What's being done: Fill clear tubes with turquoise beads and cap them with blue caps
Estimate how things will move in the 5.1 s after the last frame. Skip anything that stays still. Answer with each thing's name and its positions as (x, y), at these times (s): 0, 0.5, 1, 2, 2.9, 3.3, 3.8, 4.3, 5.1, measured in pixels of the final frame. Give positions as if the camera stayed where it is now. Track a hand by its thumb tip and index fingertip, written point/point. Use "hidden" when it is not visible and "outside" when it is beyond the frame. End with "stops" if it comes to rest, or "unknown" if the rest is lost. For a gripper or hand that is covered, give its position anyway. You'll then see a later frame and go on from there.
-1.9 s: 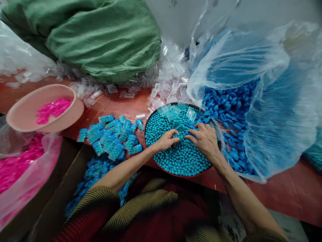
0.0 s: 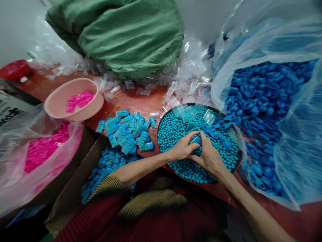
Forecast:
clear tube of turquoise beads: (194, 142) (194, 145) (194, 141) (191, 143) (189, 145) (156, 131) (147, 128) stops
blue cap: (198, 140) (198, 142) (198, 138) (193, 140) (191, 141) (160, 129) (152, 128) stops
left hand: (199, 145)/(202, 133) (202, 143)/(200, 138) (201, 144)/(200, 130) (194, 145)/(197, 133) (194, 144)/(195, 139) (161, 132)/(163, 126) (194, 134)/(195, 127) (198, 135)/(196, 131) (196, 134)/(196, 136)
right hand: (187, 152)/(199, 132) (189, 152)/(197, 134) (188, 153)/(200, 131) (187, 152)/(196, 133) (181, 151)/(192, 136) (191, 146)/(192, 139) (206, 138)/(209, 130) (210, 141)/(207, 142) (204, 139)/(200, 132)

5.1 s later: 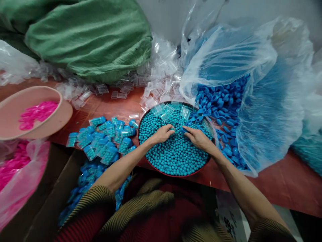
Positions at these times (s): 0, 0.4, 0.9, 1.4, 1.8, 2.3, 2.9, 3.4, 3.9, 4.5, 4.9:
clear tube of turquoise beads: (174, 130) (173, 130) (173, 133) (175, 134) (177, 134) (175, 137) (122, 129) hidden hidden hidden hidden
blue cap: (184, 130) (177, 129) (175, 131) (177, 133) (179, 131) (177, 133) (125, 128) hidden hidden hidden hidden
clear tube of turquoise beads: hidden hidden hidden hidden hidden hidden hidden (171, 126) (173, 132) stops
blue cap: hidden hidden hidden hidden hidden hidden hidden hidden (193, 120) (184, 126) (178, 129)
left hand: (175, 131)/(175, 133) (176, 133)/(178, 124) (176, 135)/(177, 129) (177, 136)/(178, 127) (180, 135)/(181, 125) (178, 138)/(180, 130) (126, 128)/(127, 121) (170, 130)/(171, 121) (175, 134)/(176, 133) stops
right hand: (183, 134)/(179, 128) (180, 130)/(175, 129) (178, 135)/(173, 132) (181, 132)/(181, 122) (172, 145)/(181, 125) (171, 147)/(177, 129) (177, 140)/(174, 136) (173, 128)/(172, 127) (189, 123)/(192, 123) (183, 127)/(184, 125) (178, 131)/(174, 126)

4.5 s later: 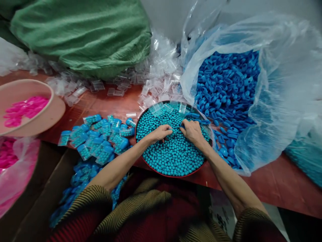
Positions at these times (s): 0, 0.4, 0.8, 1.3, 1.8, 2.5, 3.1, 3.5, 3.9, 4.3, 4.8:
clear tube of turquoise beads: (170, 132) (172, 131) (171, 132) (171, 134) (171, 135) (171, 137) (168, 140) (117, 127) hidden hidden hidden
blue cap: (183, 126) (176, 129) (174, 130) (174, 132) (173, 133) (173, 134) (169, 137) (119, 125) hidden hidden hidden
clear tube of turquoise beads: hidden hidden hidden hidden hidden hidden hidden (165, 127) (167, 126) (172, 128) (170, 129)
left hand: (173, 132)/(173, 132) (174, 132)/(173, 131) (174, 137)/(175, 129) (174, 138)/(175, 126) (173, 138)/(175, 131) (174, 140)/(176, 127) (172, 139)/(173, 136) (125, 127)/(122, 118) (167, 130)/(168, 127) (173, 132)/(173, 131) (177, 130)/(176, 129)
right hand: (181, 127)/(182, 125) (176, 131)/(172, 126) (178, 132)/(174, 130) (178, 134)/(174, 133) (177, 137)/(173, 137) (165, 149)/(172, 127) (161, 150)/(166, 131) (183, 138)/(180, 135) (180, 138)/(183, 130) (179, 130)/(174, 125) (194, 132)/(186, 126)

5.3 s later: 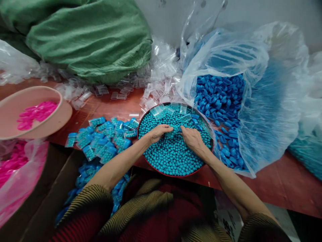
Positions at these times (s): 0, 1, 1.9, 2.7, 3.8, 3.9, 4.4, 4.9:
clear tube of turquoise beads: (172, 131) (169, 134) (171, 135) (172, 139) (172, 139) (163, 135) (125, 121) hidden
blue cap: (181, 130) (175, 134) (174, 133) (175, 137) (174, 137) (166, 132) (127, 120) hidden
left hand: (176, 129)/(174, 132) (172, 131)/(170, 133) (174, 137)/(176, 128) (175, 139)/(175, 133) (175, 138)/(177, 133) (164, 135)/(166, 129) (127, 117)/(129, 115) (106, 121)/(104, 117)
right hand: (183, 133)/(182, 129) (180, 134)/(175, 132) (178, 135)/(174, 134) (178, 141)/(178, 138) (165, 147)/(173, 130) (165, 147)/(171, 129) (117, 169)/(119, 145) (112, 146)/(120, 130)

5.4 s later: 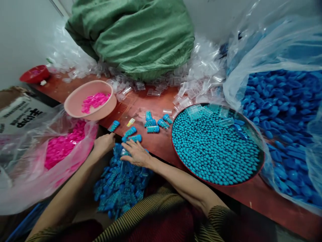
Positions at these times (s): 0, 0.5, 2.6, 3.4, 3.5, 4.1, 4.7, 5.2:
pile of filled, capped tubes: (123, 165) (128, 172) hidden (122, 176) (122, 176) (124, 176) (120, 177) (120, 181)
left hand: (116, 138)/(116, 135) (138, 115)/(137, 111) unknown
right hand: (119, 160)/(121, 144) (150, 125)/(157, 120) (121, 154)/(118, 155) (133, 182)/(129, 182) (133, 182)/(129, 182) (146, 158)/(148, 154) (135, 203)/(133, 187) (133, 193)/(130, 187)

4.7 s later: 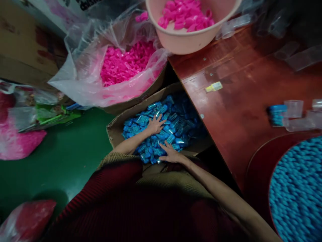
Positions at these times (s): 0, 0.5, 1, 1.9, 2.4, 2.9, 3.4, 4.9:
pile of filled, capped tubes: (157, 131) (155, 135) (154, 133) (197, 157) stops
bead-filled tube with blue cap: (278, 115) (278, 115) (278, 115) (240, 114) hidden hidden hidden hidden
clear plastic tube: hidden hidden hidden outside outside outside outside (312, 176)
left hand: (163, 126)/(166, 120) (143, 147)/(145, 138) (157, 150)/(163, 147) (239, 122)/(239, 113) (266, 147)/(261, 138) outside outside (311, 188)/(308, 173)
right hand: (159, 160)/(160, 145) (165, 155)/(161, 146) (212, 188)/(202, 166) outside outside outside outside outside/(320, 167)

